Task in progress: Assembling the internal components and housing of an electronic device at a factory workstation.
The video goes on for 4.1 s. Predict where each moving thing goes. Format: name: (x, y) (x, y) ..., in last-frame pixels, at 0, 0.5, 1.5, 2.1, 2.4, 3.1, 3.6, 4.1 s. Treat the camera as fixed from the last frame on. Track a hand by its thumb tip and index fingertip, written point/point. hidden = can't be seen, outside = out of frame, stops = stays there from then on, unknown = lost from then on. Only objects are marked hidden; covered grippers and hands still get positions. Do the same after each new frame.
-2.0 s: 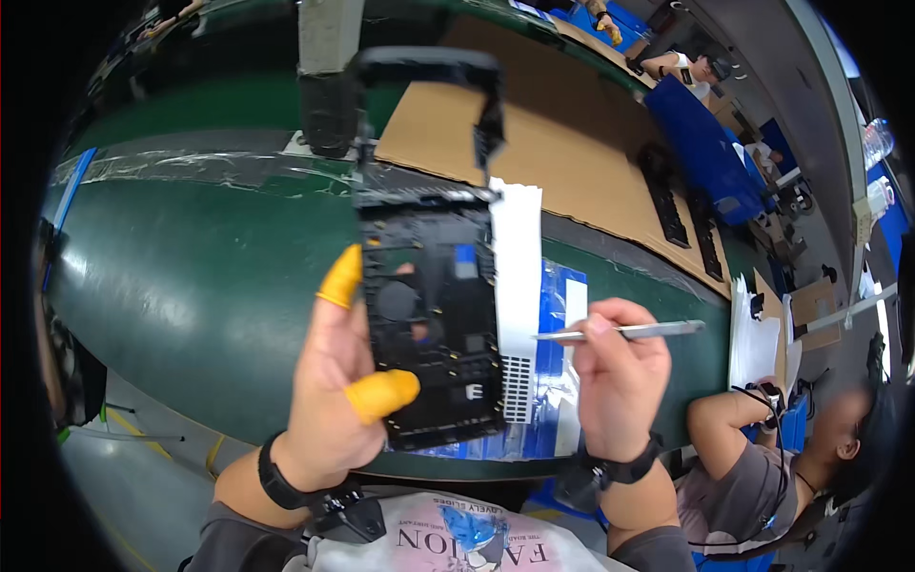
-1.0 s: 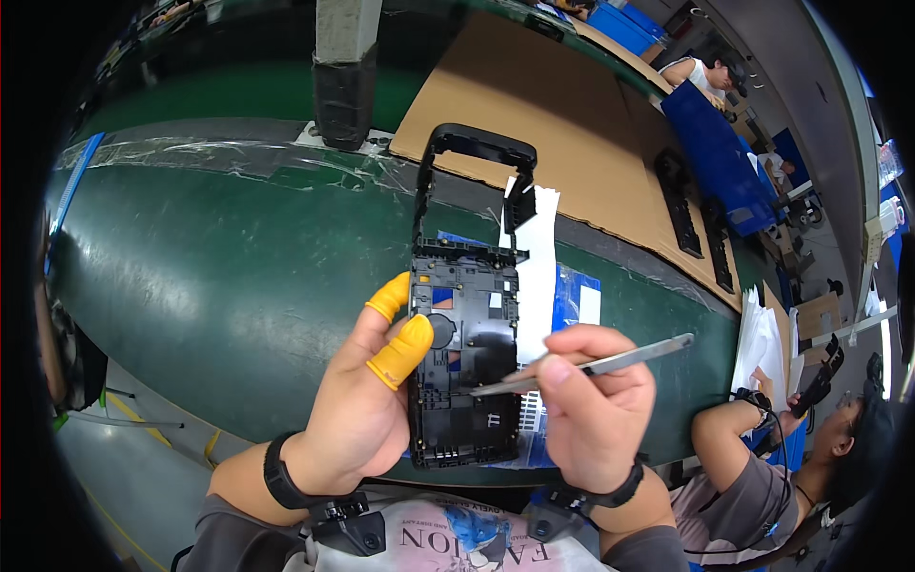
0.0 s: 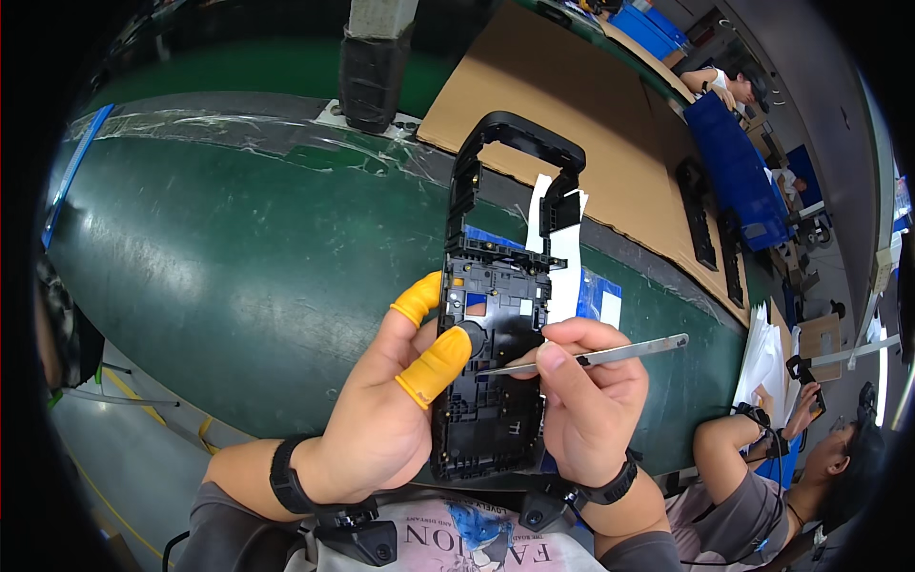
metal tweezers: (586, 359) (740, 353) (693, 407) (692, 407) (700, 400) (627, 363) (659, 367) (611, 378)
black plastic device housing: (497, 309) (353, 336) hidden hidden hidden outside stops
black plastic device housing: (696, 216) (696, 216) (696, 216) (698, 145) (599, 171) (528, 265) (539, 272) (539, 288)
left hand: (457, 334)/(465, 278) (322, 387)/(319, 302) (631, 207)/(634, 194) (677, 131)/(678, 133) (526, 145)/(538, 126) (462, 255)/(472, 213) (502, 279)/(506, 231) (507, 300)/(505, 250)
right hand: (549, 359)/(555, 325) (746, 345)/(738, 328) (679, 390)/(683, 382) (682, 389)/(684, 381) (687, 387)/(689, 379) (594, 355)/(596, 344) (627, 363)/(628, 341) (579, 378)/(582, 349)

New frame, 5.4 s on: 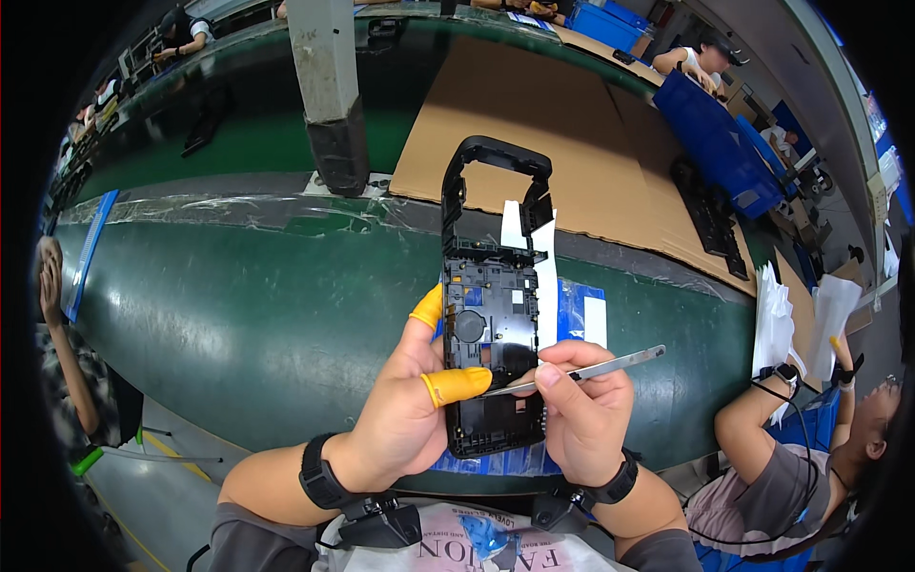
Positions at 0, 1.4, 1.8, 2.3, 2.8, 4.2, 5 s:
metal tweezers: (579, 373) (612, 364) (602, 346) (577, 352) (577, 353) (659, 305) (692, 324)
black plastic device housing: (492, 307) (434, 268) (486, 314) (487, 315) (487, 318) hidden hidden
left hand: (488, 377)/(470, 282) (404, 284)/(408, 235) (448, 322)/(461, 282) (459, 331)/(474, 292) (457, 331)/(472, 294) (237, 127)/(240, 118) (663, 212)/(660, 203)
right hand: (547, 376)/(547, 350) (578, 360)/(579, 346) (570, 344)/(573, 313) (546, 353)/(549, 324) (541, 353)/(545, 326) (630, 292)/(630, 283) (686, 331)/(671, 321)

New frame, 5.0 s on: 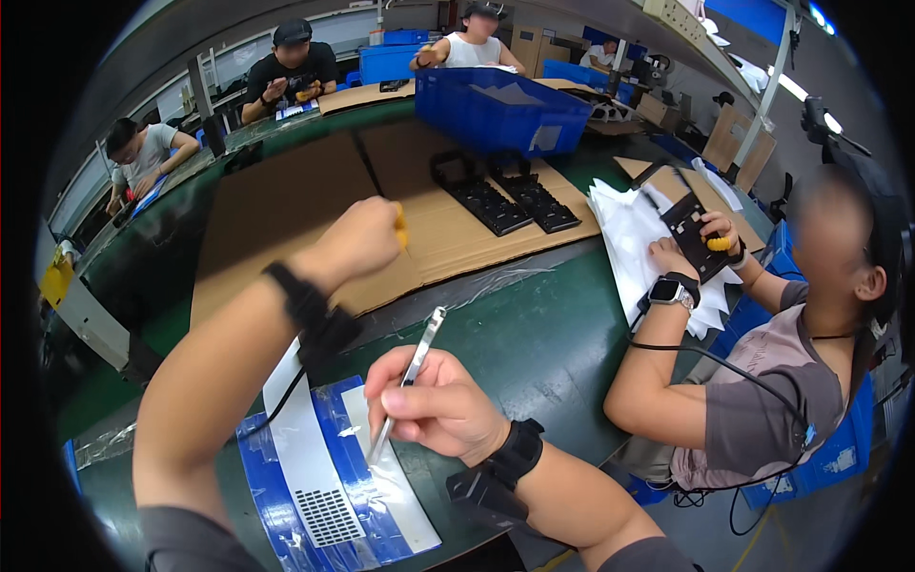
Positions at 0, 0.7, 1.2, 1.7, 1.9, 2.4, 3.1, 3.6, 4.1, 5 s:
metal tweezers: (409, 379) (431, 439) (357, 432) (376, 451) (373, 453) (363, 455) (288, 493) (287, 489) (287, 487) (330, 465)
black plastic device housing: (480, 194) (374, 182) (183, 445) (176, 454) (177, 454) (170, 449) (210, 466) (207, 464) (204, 465) (161, 458)
left hand: (399, 241)/(397, 233) (331, 201)/(351, 201) (197, 482)/(185, 430) (171, 459)/(171, 425) (165, 457)/(168, 427) (177, 457)/(174, 417) (205, 466)/(218, 432) (206, 467)/(216, 431) (203, 467)/(215, 430) (193, 491)/(162, 411)
right hand: (393, 396)/(378, 392) (444, 498)/(417, 492) (323, 452)/(324, 441) (347, 460)/(345, 450) (346, 463)/(344, 448) (344, 460)/(341, 445) (274, 500)/(271, 476) (276, 497)/(271, 474) (277, 496)/(271, 470) (312, 467)/(312, 447)

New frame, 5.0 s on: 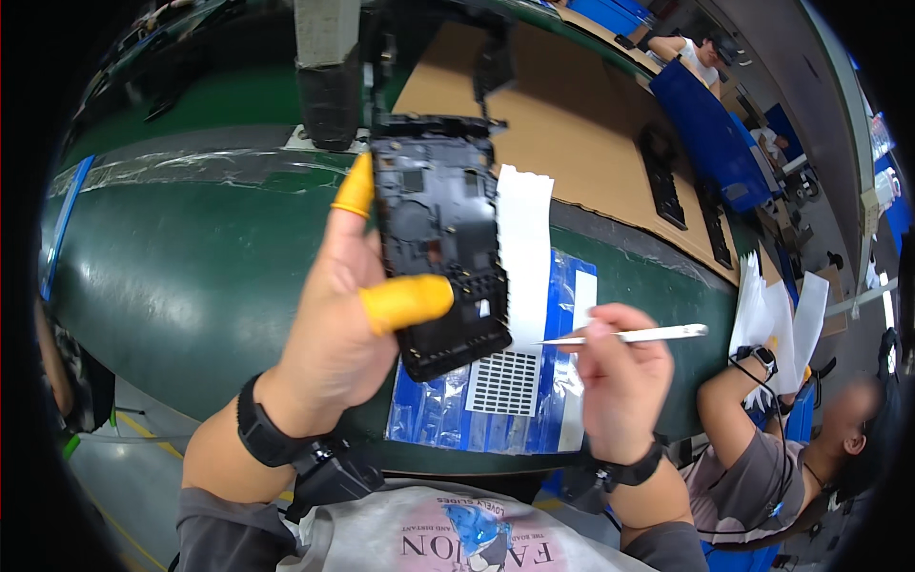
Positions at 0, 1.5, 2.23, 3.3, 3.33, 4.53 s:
metal tweezers: (626, 336) (573, 324) (572, 315) (651, 285) (650, 284) (686, 257)
black plastic device housing: (439, 214) (484, 271) (483, 272) hidden hidden (237, 64)
left hand: (446, 291)/(411, 154) (452, 267)/(467, 230) (471, 323)/(459, 230) (245, 99)/(241, 83) (244, 109)/(241, 93) (329, 181)/(335, 161)
right hand: (596, 328)/(599, 309) (537, 318)/(543, 289) (533, 309)/(536, 283) (645, 274)/(639, 271) (647, 274)/(640, 271) (684, 241)/(671, 238)

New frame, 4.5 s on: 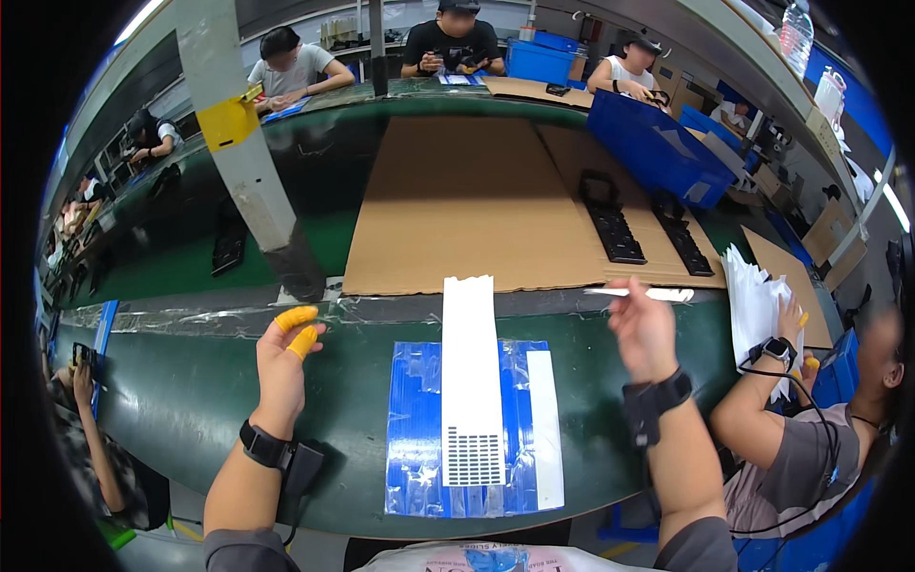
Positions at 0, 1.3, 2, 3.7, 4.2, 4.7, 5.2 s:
metal tweezers: (640, 293) (561, 410) (569, 411) (567, 410) (562, 416) (565, 419) (504, 421)
black plastic device housing: (610, 219) (442, 368) (420, 356) (467, 366) (419, 366) (445, 376) (471, 390)
left hand: (310, 329)/(311, 311) (358, 409)/(372, 346) (369, 417)/(347, 342) (419, 445)/(390, 358) (346, 369)/(366, 339) (386, 385)/(393, 352) (404, 401)/(410, 372)
right hand: (634, 279)/(620, 282) (539, 393)/(525, 402) (542, 411)/(545, 401) (540, 407)/(541, 386) (536, 415)/(539, 402) (550, 415)/(550, 399) (486, 416)/(488, 397)

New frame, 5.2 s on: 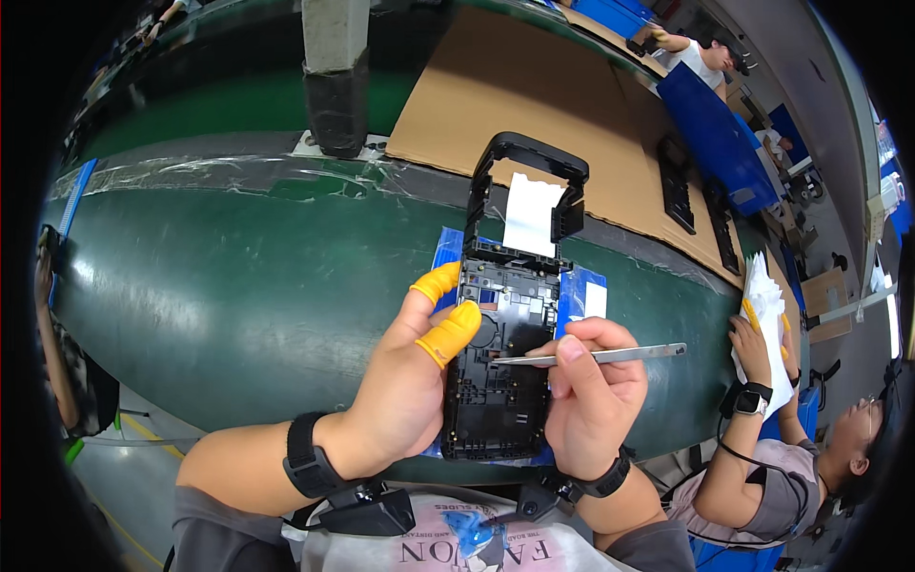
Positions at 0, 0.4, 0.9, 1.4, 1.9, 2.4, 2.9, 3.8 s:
metal tweezers: (590, 356) (589, 360) (587, 360) (591, 360) (710, 359) (694, 360) (693, 349) (672, 385)
black plastic device housing: (508, 307) (508, 305) (507, 305) (507, 305) (313, 321) (281, 143) (283, 55) hidden
right hand: (572, 346)/(574, 324) (567, 353)/(574, 325) (566, 355)/(573, 326) (577, 343)/(577, 322) (714, 346)/(710, 331) (691, 346)/(689, 337) (684, 333)/(685, 324) (656, 370)/(662, 360)

